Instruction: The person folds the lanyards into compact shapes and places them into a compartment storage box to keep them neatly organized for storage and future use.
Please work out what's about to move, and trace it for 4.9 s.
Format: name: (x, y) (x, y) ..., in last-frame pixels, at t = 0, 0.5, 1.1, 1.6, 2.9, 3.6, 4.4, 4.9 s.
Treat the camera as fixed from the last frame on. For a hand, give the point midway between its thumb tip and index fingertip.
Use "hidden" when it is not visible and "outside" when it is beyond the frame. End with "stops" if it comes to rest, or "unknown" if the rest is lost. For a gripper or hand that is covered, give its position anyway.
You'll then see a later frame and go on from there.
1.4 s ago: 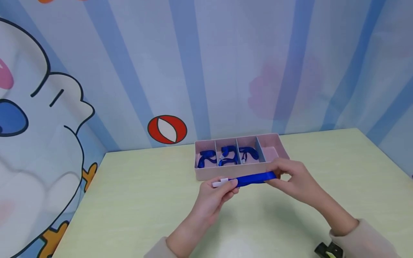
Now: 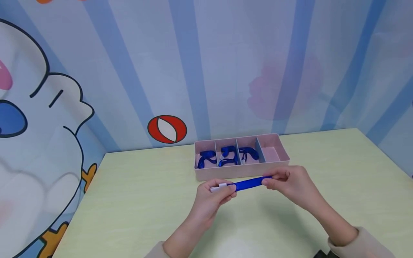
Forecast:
left hand: (232, 180) (235, 178) (239, 178) (240, 178) (241, 182) (240, 182) (239, 184) (240, 186)
right hand: (258, 177) (259, 177) (248, 180) (247, 179) (244, 187) (248, 186) (243, 188) (248, 185)

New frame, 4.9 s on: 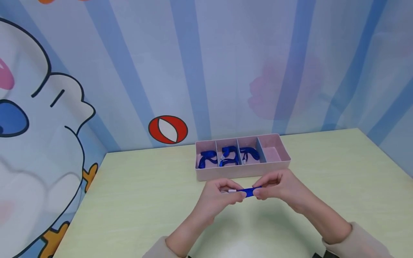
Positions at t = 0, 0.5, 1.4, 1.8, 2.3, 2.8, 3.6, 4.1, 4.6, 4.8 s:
blue lanyard with white clip: (247, 192) (249, 196) (250, 187) (249, 183) (246, 175) (247, 171) (251, 167) (258, 163) (262, 155) (264, 153)
left hand: (241, 186) (244, 192) (244, 185) (243, 182) (242, 174) (242, 170) (247, 165) (253, 161) (256, 155) (258, 152)
right hand: (250, 185) (250, 189) (256, 174) (265, 155) (272, 141) (277, 138) (275, 142) stops

